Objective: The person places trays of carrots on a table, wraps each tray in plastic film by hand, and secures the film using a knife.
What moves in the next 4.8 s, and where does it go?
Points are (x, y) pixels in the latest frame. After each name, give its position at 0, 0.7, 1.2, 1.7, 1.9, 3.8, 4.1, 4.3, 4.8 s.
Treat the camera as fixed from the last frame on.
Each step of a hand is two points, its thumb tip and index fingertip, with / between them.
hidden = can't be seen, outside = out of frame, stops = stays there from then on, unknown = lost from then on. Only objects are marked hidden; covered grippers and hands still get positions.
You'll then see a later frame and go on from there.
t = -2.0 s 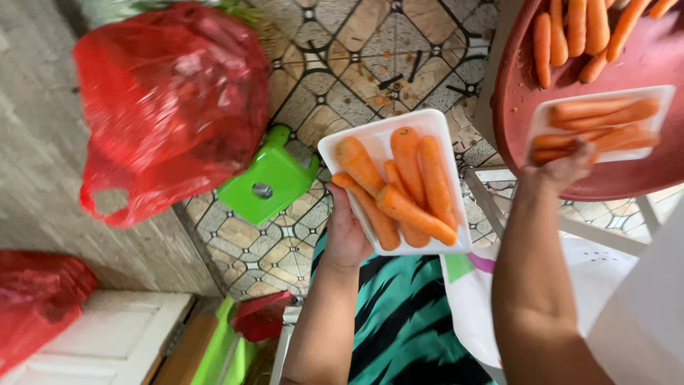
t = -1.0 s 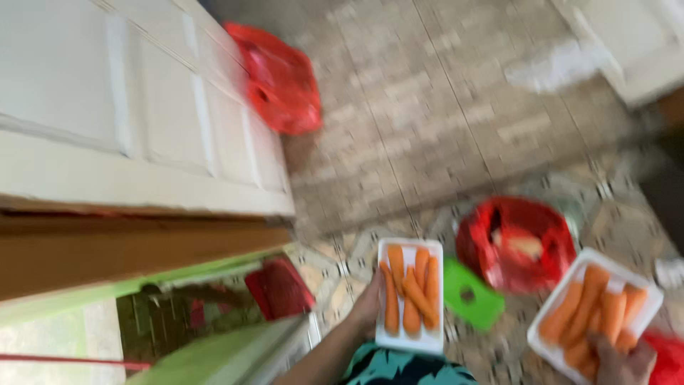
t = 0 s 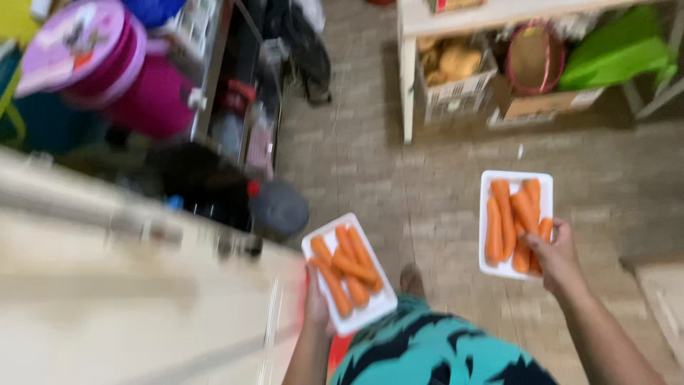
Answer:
white tray of slim carrots: (348, 273) (340, 37) outside outside outside hidden hidden outside outside
white tray of thick carrots: (516, 225) (520, 28) (515, 18) stops
single carrot: (356, 269) (335, 75) outside outside outside hidden outside outside (510, 2)
left hand: (310, 278)/(348, 268) (313, 20)/(334, 32) outside outside outside unknown
right hand: (524, 252)/(542, 239) (523, 34)/(543, 30) unknown

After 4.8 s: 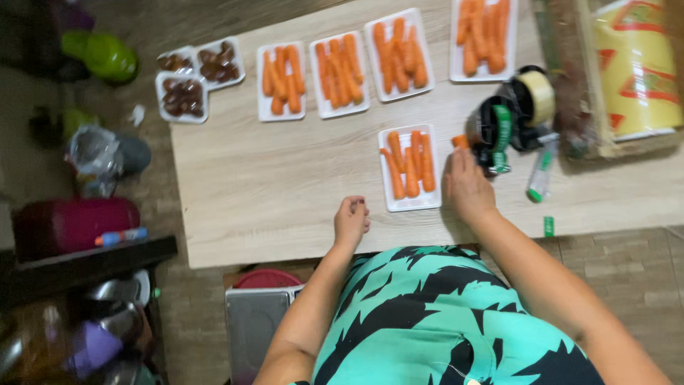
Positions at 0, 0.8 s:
single carrot: (461, 144) (418, 140)
left hand: (362, 202)/(364, 201) (342, 233)/(344, 228)
right hand: (451, 175)/(457, 151) (402, 169)/(403, 143)

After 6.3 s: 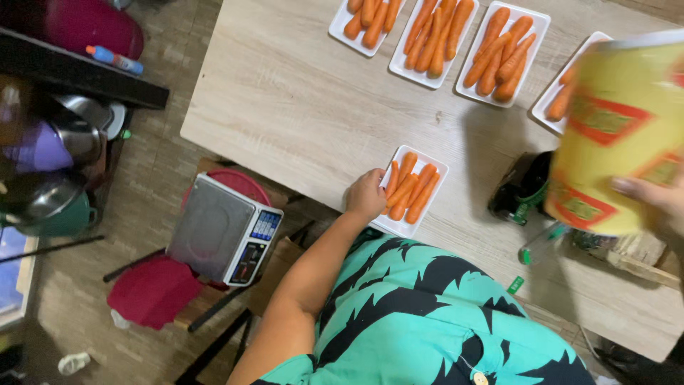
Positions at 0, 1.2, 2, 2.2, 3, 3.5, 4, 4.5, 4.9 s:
white tray of slim carrots: (409, 190) (394, 164) stops
single carrot: (402, 191) (387, 145) stops
yellow roll of plastic film: (618, 137) (425, 101) stops
left hand: (380, 189)/(384, 175) (393, 109)/(389, 89) (382, 101)/(386, 100) (383, 98)/(386, 99) (385, 91)/(387, 88) (387, 91)/(388, 89) (388, 98)/(388, 98) (386, 100)/(389, 101) (384, 98)/(384, 99)
right hand: (590, 177)/(631, 108) (435, 141)/(470, 92) (426, 124)/(433, 118) (429, 133)/(440, 121) (420, 138)/(425, 131) (398, 139)/(416, 140) (431, 124)/(450, 112) (445, 133)/(448, 132) (446, 135)/(444, 128)

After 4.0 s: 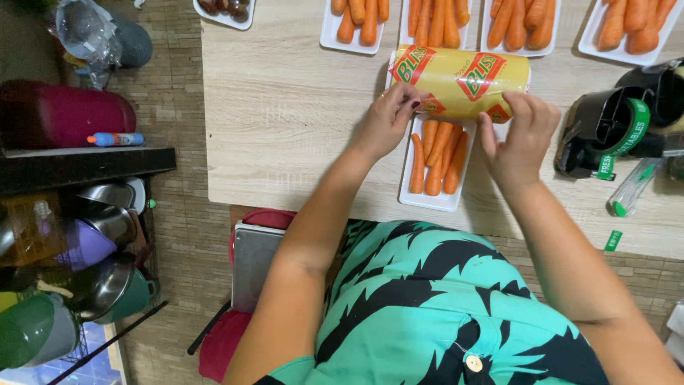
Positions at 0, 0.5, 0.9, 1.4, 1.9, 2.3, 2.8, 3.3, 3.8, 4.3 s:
yellow roll of plastic film: (460, 83) (460, 85) (459, 85) (460, 83) (461, 96) (473, 112) (470, 95) stops
left hand: (419, 102)/(419, 102) (417, 104)/(421, 104) (412, 103)/(414, 104) (412, 101)/(413, 103) (402, 133)/(404, 135) (394, 192)/(397, 193) (402, 210)/(384, 217) (398, 219)/(403, 202) (413, 216)/(430, 185) (393, 221)/(391, 214)
right hand: (477, 114)/(499, 95) (489, 113)/(493, 112) (493, 116)/(489, 110) (497, 118)/(500, 118) (515, 146)/(507, 141) (520, 209)/(518, 208) (461, 211)/(480, 202) (466, 219)/(465, 209) (515, 219)/(506, 199) (448, 235)/(453, 222)

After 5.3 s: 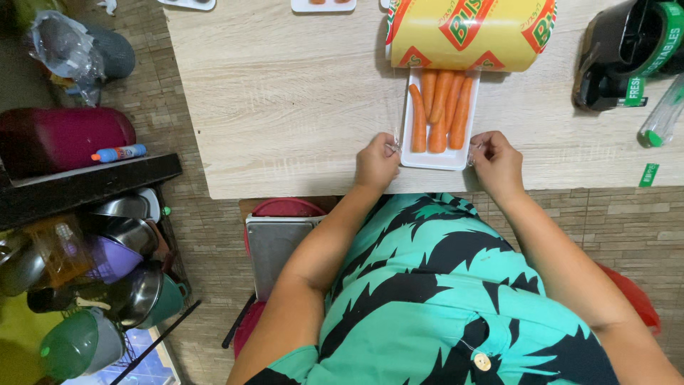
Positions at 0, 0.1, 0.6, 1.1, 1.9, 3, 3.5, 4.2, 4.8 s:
white tray of slim carrots: (439, 115) (439, 116) (444, 120) (446, 141) (473, 151) outside outside outside outside
single carrot: (440, 98) (441, 98) (444, 99) (445, 124) (471, 149) outside outside outside outside
yellow roll of plastic film: (470, 32) (470, 32) (470, 32) (470, 32) (462, 53) (451, 16) stops
green and clear utility knife: (664, 115) (664, 115) (664, 115) (664, 115) (664, 115) (664, 115) (664, 115) (664, 115) outside
left hand: (396, 152)/(397, 144) (395, 145)/(400, 140) (389, 111)/(410, 110) (405, 134)/(424, 121) (416, 107)/(378, 81) (420, 41)/outside outside outside outside
right hand: (476, 149)/(475, 142) (477, 145)/(473, 139) (492, 89)/(455, 98) (475, 133)/(466, 148) (461, 179)/(500, 154) outside outside (654, 25)/outside (653, 179)/outside

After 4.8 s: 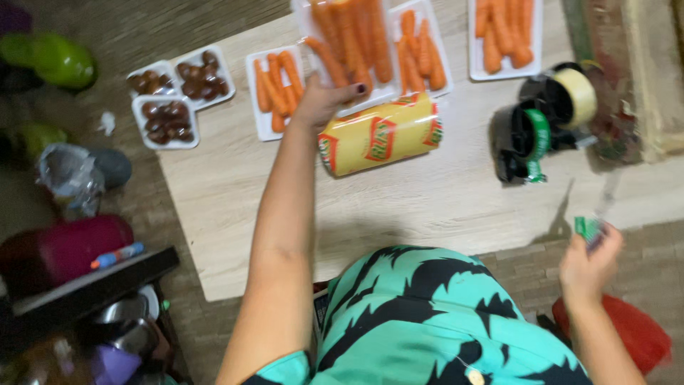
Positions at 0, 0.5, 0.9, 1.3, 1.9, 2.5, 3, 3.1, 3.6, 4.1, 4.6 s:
white tray of slim carrots: (348, 48) (362, 49) (360, 44) (331, 45) (296, 53) (347, 179) (415, 265) (411, 277) (402, 292) (406, 296) (428, 294)
single carrot: (347, 37) (359, 36) (358, 32) (327, 31) (269, 33) (320, 176) (391, 282) (389, 296) (385, 310) (386, 314) (402, 314)
green and clear utility knife: (596, 219) (388, 157) (354, 132) (472, 160) (343, 291) stops
left hand: (362, 90)/(357, 73) (365, 91)/(337, 52) (366, 89)/(354, 57) (347, 81)/(337, 57) (328, 97)/(317, 65) (377, 228)/(373, 198) (362, 274)/(374, 238) (370, 280)/(378, 246) (378, 294)/(380, 261) (356, 265)/(385, 262) (369, 269)/(396, 273)
right hand: (578, 234)/(602, 224) (411, 169)/(408, 150) (383, 144)/(379, 124) (489, 172)/(490, 152) (377, 181)/(371, 149) (416, 203)/(401, 169) (489, 243)/(455, 215) (495, 230)/(469, 177) (372, 253)/(378, 249) (402, 263)/(415, 271) (457, 247)/(486, 254)

